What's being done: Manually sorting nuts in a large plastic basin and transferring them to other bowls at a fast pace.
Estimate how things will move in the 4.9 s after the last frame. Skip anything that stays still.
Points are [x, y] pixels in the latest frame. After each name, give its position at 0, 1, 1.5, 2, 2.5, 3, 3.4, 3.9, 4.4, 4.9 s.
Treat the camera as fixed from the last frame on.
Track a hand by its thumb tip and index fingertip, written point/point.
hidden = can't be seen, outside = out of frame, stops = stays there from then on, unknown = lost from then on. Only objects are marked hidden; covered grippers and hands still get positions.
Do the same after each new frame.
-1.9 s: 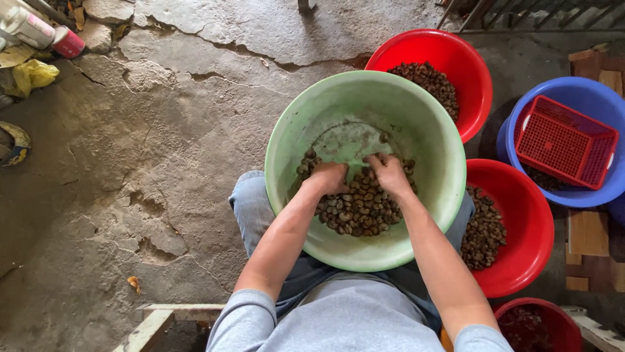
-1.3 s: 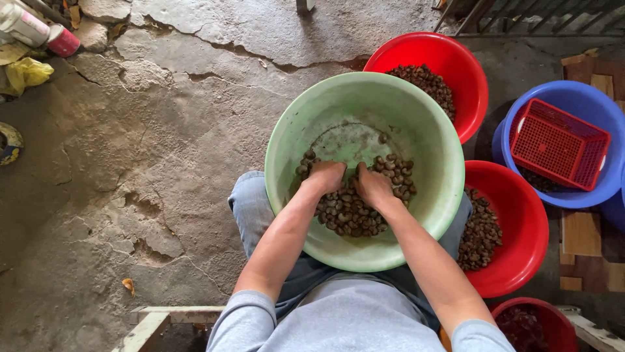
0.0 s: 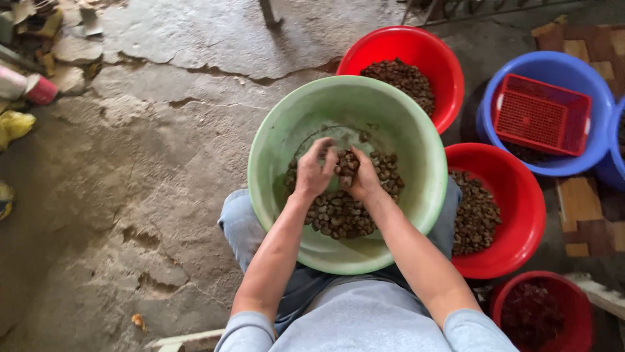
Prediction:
handful of brown nuts: [347, 164] [460, 218] hidden hidden hidden hidden hidden hidden hidden hidden
handful of brown nuts: hidden hidden hidden hidden hidden [323, 170] [338, 159] [318, 172] [318, 162] [352, 161]
left hand: [332, 150]/[334, 139] [307, 168]/[302, 159] [303, 184]/[301, 183] [312, 175]/[301, 168] [279, 142]/[289, 145] [310, 166]/[308, 160] [303, 168]/[303, 159] [310, 148]/[305, 150] [286, 132]/[294, 137] [286, 171]/[287, 172]
right hand: [353, 145]/[345, 155] [470, 204]/[457, 205] [487, 192]/[486, 199] unknown

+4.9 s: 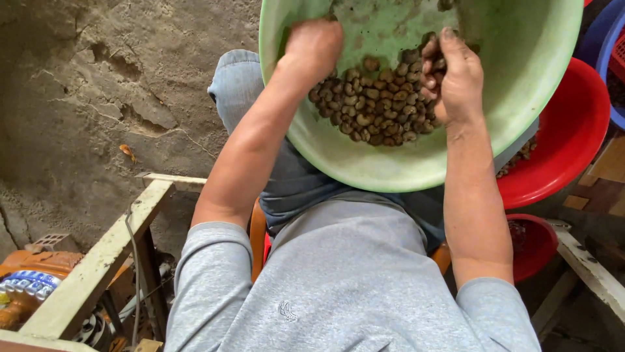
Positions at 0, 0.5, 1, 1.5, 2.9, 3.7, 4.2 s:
handful of brown nuts: [436, 66] [407, 51] [343, 35] [390, 43] [397, 34] [467, 22] [406, 39]
left hand: [324, 45]/[325, 46] [355, 15]/[349, 19] outside outside/[350, 2] [345, 29]/[340, 24] [364, 15]/[359, 5] [362, 40]/[363, 25]
right hand: [448, 32]/[431, 51] [390, 51]/[389, 45] [335, 35]/[343, 22] [388, 31]/[378, 14] [387, 37]/[404, 20] outside/[470, 0] [400, 40]/[417, 28]

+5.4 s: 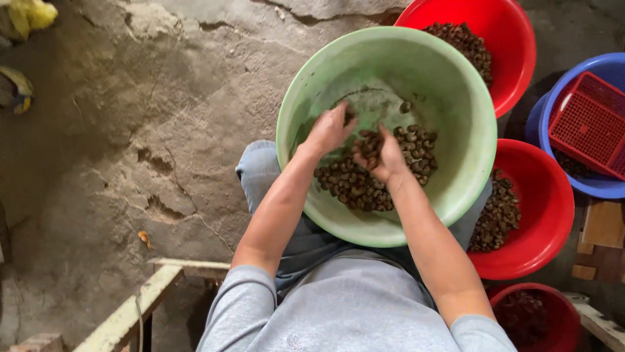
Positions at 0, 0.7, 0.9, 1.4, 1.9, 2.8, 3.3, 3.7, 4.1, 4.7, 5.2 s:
handful of brown nuts: [370, 147] [368, 144] [395, 144] [545, 228] hidden hidden hidden hidden hidden hidden hidden
handful of brown nuts: hidden hidden hidden hidden hidden hidden [409, 131] [402, 148] [394, 142] [387, 148] [405, 138]
left hand: [351, 126]/[344, 108] [366, 121]/[369, 115] [349, 112]/[351, 110] [354, 122]/[355, 120] [347, 131]/[347, 129] [353, 160]/[356, 156] [368, 164]/[367, 151] [369, 157]/[369, 148] [379, 127]/[379, 133] [358, 111]/[357, 115] [361, 121]/[355, 116]
right hand: [381, 123]/[362, 133] [377, 119]/[369, 130] [407, 119]/[394, 123] [570, 219]/[556, 216] [524, 209]/[528, 207] [403, 143]/[401, 133] [400, 133]/[400, 128] [396, 151]/[407, 141] [384, 143]/[392, 143] [380, 154]/[390, 140] [402, 130]/[400, 130]

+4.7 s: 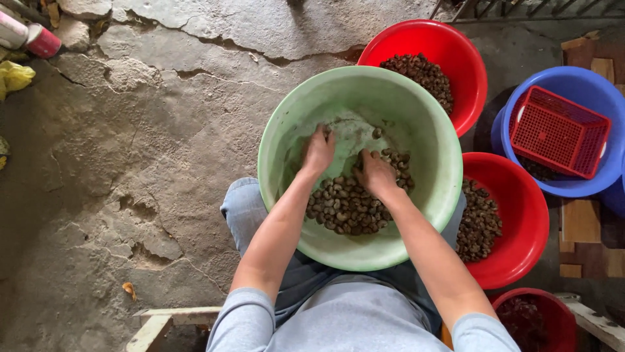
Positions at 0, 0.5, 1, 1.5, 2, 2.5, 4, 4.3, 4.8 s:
handful of brown nuts: [362, 163] [378, 153] [408, 137] [385, 138] [396, 141] [392, 145] [421, 140] [391, 146] [378, 156]
left hand: [332, 131]/[331, 135] [336, 140]/[329, 136] [335, 116]/[341, 118] [331, 121]/[338, 130] [328, 123]/[334, 137] [349, 149]/[349, 141] [356, 127]/[363, 130] [356, 132]/[357, 139] [350, 160]/[344, 158]
right hand: [357, 169]/[364, 156] [374, 145]/[372, 146] [401, 136]/[403, 132] [383, 137]/[381, 135] [392, 147]/[398, 140] [390, 130]/[387, 134] [432, 124]/[416, 127] [382, 146]/[391, 145] [377, 153]/[382, 147]

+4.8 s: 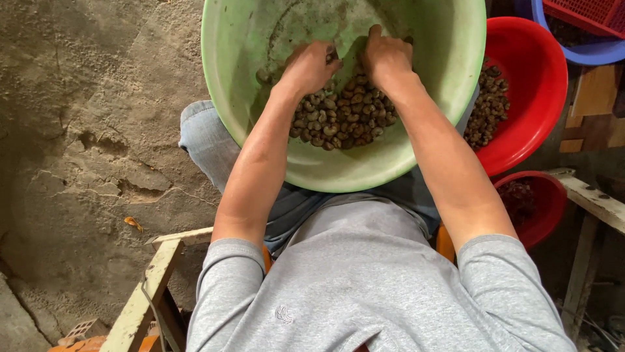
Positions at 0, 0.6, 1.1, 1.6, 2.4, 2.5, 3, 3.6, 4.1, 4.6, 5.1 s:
large green plastic basin: [343, 57] [343, 57] [343, 57] [343, 57] [343, 57] [343, 57] [343, 57] [343, 57] [346, 66] [339, 75] [346, 72]
handful of brown nuts: [375, 51] [416, 41] [405, 51] [389, 42] [356, 55] [357, 55] [534, 53] hidden hidden hidden hidden
left hand: [337, 65]/[330, 62] [329, 85]/[327, 73] [344, 87]/[343, 69] [343, 74]/[342, 63] [364, 61]/[361, 40] [365, 57]/[363, 35] [345, 39]/[347, 29] [347, 56]/[350, 48] [373, 76]/[385, 59] [374, 73]/[387, 52] [341, 54]/[346, 48]
right hand: [373, 47]/[380, 37] outside/[421, 12] [399, 51]/[412, 36] [381, 35]/[386, 37] [360, 21]/[360, 44] [368, 18]/[363, 38] [579, 25]/[545, 25] [531, 135]/[528, 136] [462, 59]/[490, 29] [454, 51]/[476, 23] [396, 60]/[395, 43]

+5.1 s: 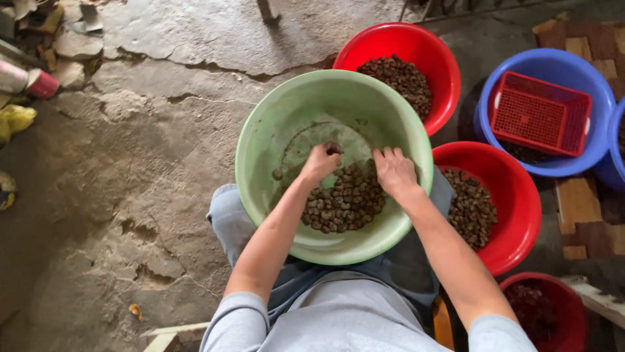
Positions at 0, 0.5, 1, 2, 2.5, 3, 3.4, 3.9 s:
handful of brown nuts: hidden hidden [377, 159] [362, 164] [374, 158] [367, 167] [368, 166] [385, 160]
left hand: [338, 158]/[342, 155] [349, 170]/[347, 170] [347, 172]/[344, 163] [345, 152]/[346, 156] [345, 159]/[344, 162] [353, 176]/[347, 171] stops
right hand: [380, 163]/[378, 152] [374, 163]/[375, 154] [375, 142]/[373, 152] [359, 172]/[364, 162] [372, 148]/[370, 148] [362, 171]/[370, 169] [359, 172]/[371, 170] [380, 146]/[381, 155]

